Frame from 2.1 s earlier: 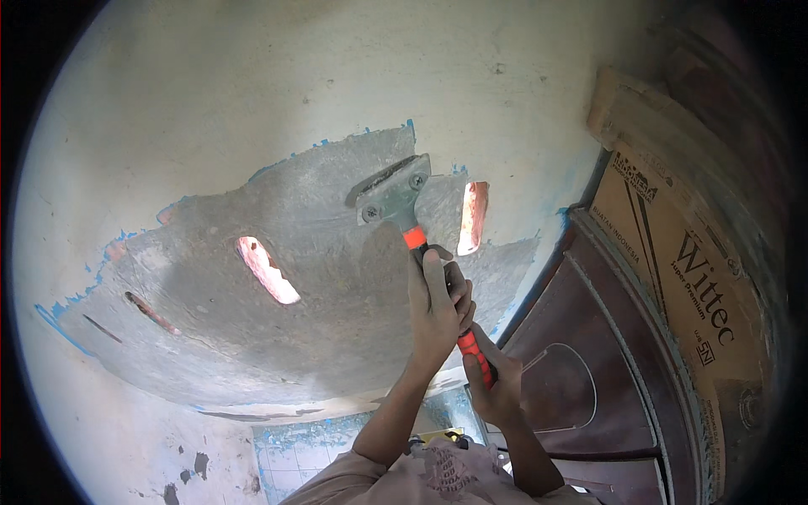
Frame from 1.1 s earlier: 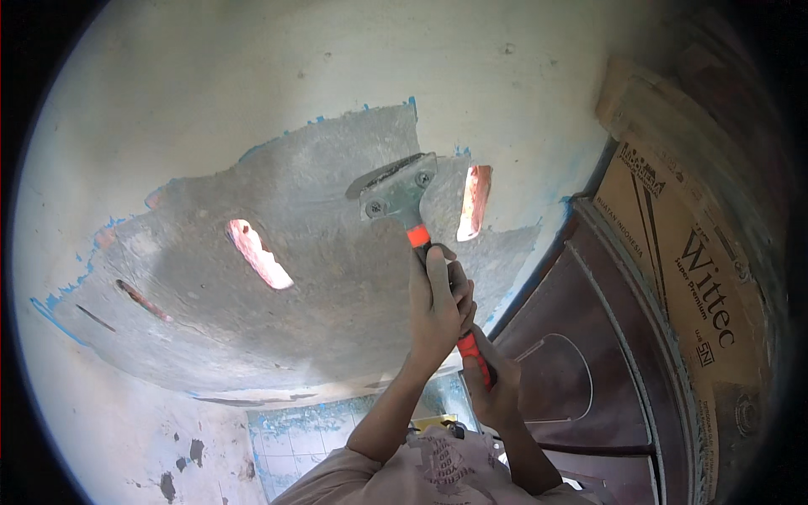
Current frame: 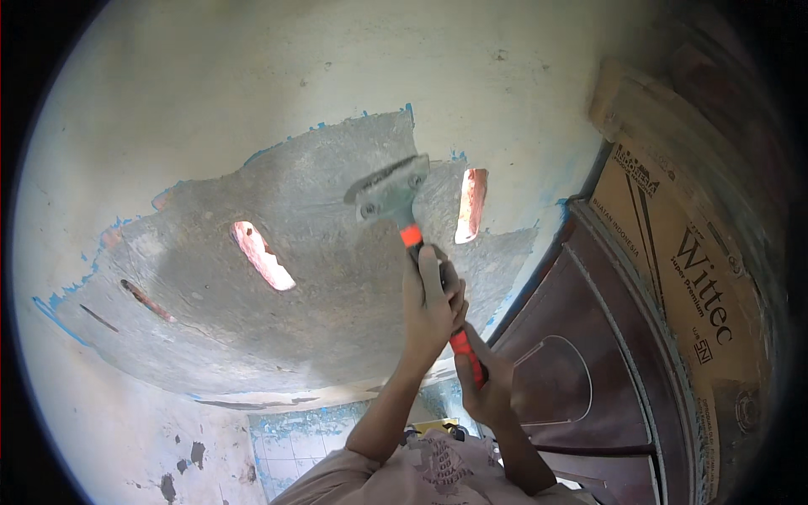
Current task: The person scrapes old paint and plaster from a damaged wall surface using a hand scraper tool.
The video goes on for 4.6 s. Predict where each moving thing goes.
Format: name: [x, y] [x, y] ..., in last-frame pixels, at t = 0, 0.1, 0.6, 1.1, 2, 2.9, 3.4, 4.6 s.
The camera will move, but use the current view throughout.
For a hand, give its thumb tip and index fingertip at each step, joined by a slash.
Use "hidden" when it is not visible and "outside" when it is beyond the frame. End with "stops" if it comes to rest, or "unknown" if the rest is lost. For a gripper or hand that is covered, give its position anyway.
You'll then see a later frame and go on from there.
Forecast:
hand scraper with orange and black handle: [413, 242] [416, 233] [415, 238] [413, 231] [411, 236] [409, 262] [407, 233] [412, 210]
left hand: [428, 242]/[443, 260] [429, 236]/[446, 254] [429, 241]/[446, 258] [428, 234]/[445, 254] [424, 238]/[442, 257] [410, 281]/[434, 262] [417, 248]/[434, 237] [423, 225]/[439, 230]
right hand: [457, 353]/[465, 318] [460, 354]/[468, 318] [461, 357]/[469, 320] [458, 357]/[466, 317] [454, 359]/[460, 321] [465, 382]/[470, 338] [451, 353]/[458, 313] [447, 344]/[460, 303]

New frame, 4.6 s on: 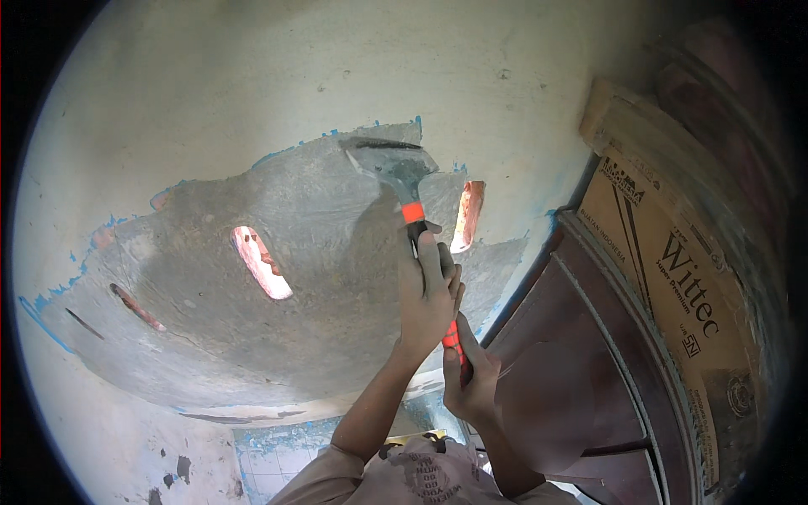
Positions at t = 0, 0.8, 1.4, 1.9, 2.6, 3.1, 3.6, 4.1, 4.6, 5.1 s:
hand scraper with orange and black handle: [415, 221] [416, 231] [412, 206] [417, 225] [407, 317] [414, 266] [422, 271] [421, 256] [423, 252] [428, 261]
left hand: [428, 235]/[441, 240] [426, 239]/[437, 242] [427, 216]/[443, 223] [425, 236]/[441, 249] [423, 320]/[417, 321] [423, 273]/[433, 266] [429, 271]/[448, 275] [426, 255]/[440, 271] [433, 252]/[441, 275] [438, 255]/[447, 283]
right hand: [448, 350]/[459, 310] [456, 354]/[465, 315] [457, 344]/[467, 300] [453, 352]/[469, 312] [451, 390]/[451, 361] [456, 364]/[460, 333] [454, 371]/[460, 343] [453, 363]/[457, 335] [459, 363]/[460, 332] [463, 366]/[464, 336]

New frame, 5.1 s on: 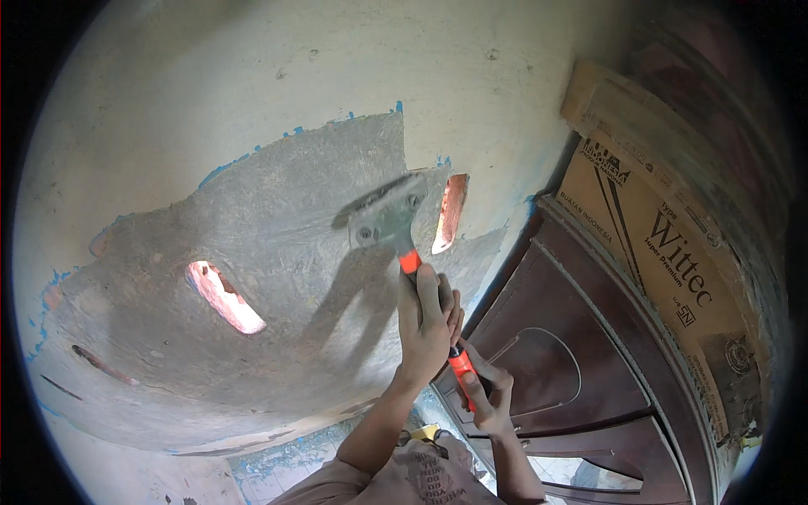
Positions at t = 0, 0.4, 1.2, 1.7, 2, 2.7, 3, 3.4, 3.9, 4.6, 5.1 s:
hand scraper with orange and black handle: [410, 268] [408, 264] [409, 268] [418, 269] [413, 272] [412, 270] [412, 266] [409, 257] [409, 263] [400, 253] [402, 262]
left hand: [425, 261]/[437, 290] [422, 259]/[434, 285] [426, 263]/[434, 291] [434, 258]/[440, 288] [429, 262]/[437, 293] [434, 256]/[440, 287] [431, 256]/[438, 282] [430, 244]/[437, 274] [430, 252]/[437, 285] [427, 240]/[433, 278] [425, 249]/[431, 281]

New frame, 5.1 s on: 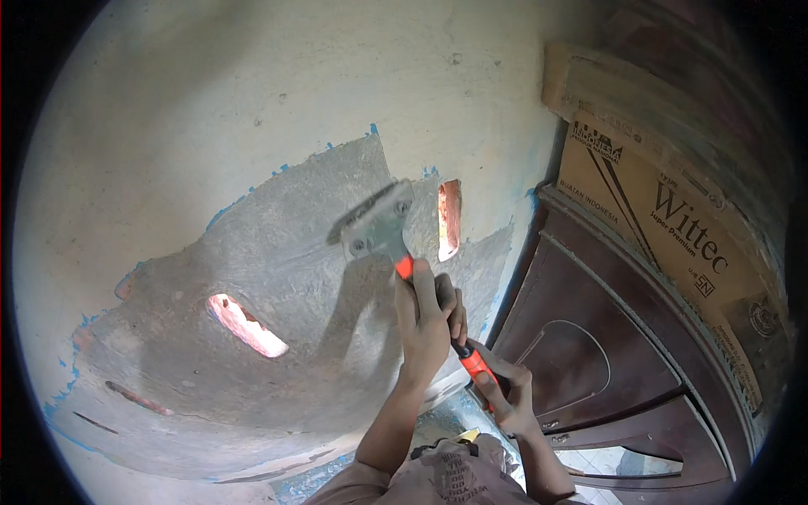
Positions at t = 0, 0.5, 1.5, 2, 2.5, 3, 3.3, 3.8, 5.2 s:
hand scraper with orange and black handle: [407, 271] [404, 270] [410, 306] [419, 367] [380, 317] [383, 263] [383, 253] [390, 261] [390, 249]
left hand: [424, 257]/[435, 286] [422, 258]/[438, 284] [428, 317]/[435, 317] [428, 381]/[436, 368] [431, 411]/[439, 404] [437, 369]/[439, 357] [433, 360]/[430, 350] [440, 367]/[432, 359] [447, 361]/[432, 351]
right hand: [478, 374]/[471, 343] [483, 373]/[474, 343] [474, 378]/[463, 353] [470, 418]/[455, 405] [420, 381]/[413, 352] [378, 267]/[396, 219] [378, 251]/[381, 196] [385, 261]/[393, 205] [384, 249]/[389, 192]

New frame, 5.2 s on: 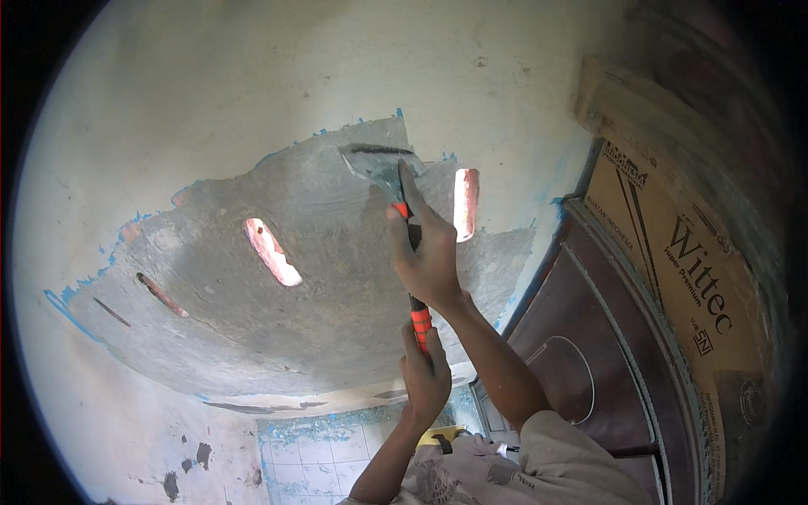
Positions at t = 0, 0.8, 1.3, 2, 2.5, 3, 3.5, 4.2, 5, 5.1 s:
hand scraper with orange and black handle: [404, 216] [407, 218] [411, 207] [410, 209] [409, 207] [411, 211] [408, 190] [412, 183] [411, 201] [413, 207]
left hand: [431, 331]/[424, 320] [439, 329]/[434, 318] [441, 328]/[434, 315] [443, 330]/[435, 318] [445, 327]/[435, 313] [446, 328]/[432, 316] [446, 319]/[431, 306] [452, 318]/[443, 305] [451, 325]/[449, 309] [450, 329]/[447, 312]
right hand: [395, 213]/[409, 167] [394, 213]/[406, 165] [395, 202]/[406, 157] [393, 204]/[404, 159] [393, 199]/[406, 156] [394, 204]/[405, 161] [390, 183]/[402, 139] [392, 178]/[407, 134] [391, 197]/[401, 154] [392, 205]/[402, 162]

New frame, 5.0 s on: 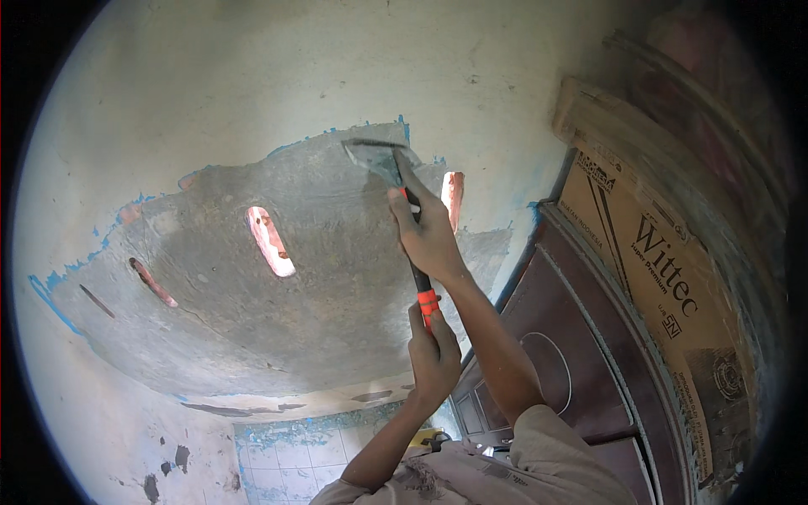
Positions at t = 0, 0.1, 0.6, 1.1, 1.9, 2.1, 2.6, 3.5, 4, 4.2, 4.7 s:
right hand: [392, 195]/[401, 158] [392, 202]/[401, 165] [394, 182]/[404, 143] [393, 197]/[401, 160] [392, 187]/[406, 147] [390, 184]/[405, 144] [388, 193]/[404, 151] [392, 181]/[402, 143] [392, 178]/[406, 140] [390, 179]/[402, 142] [392, 171]/[402, 135]

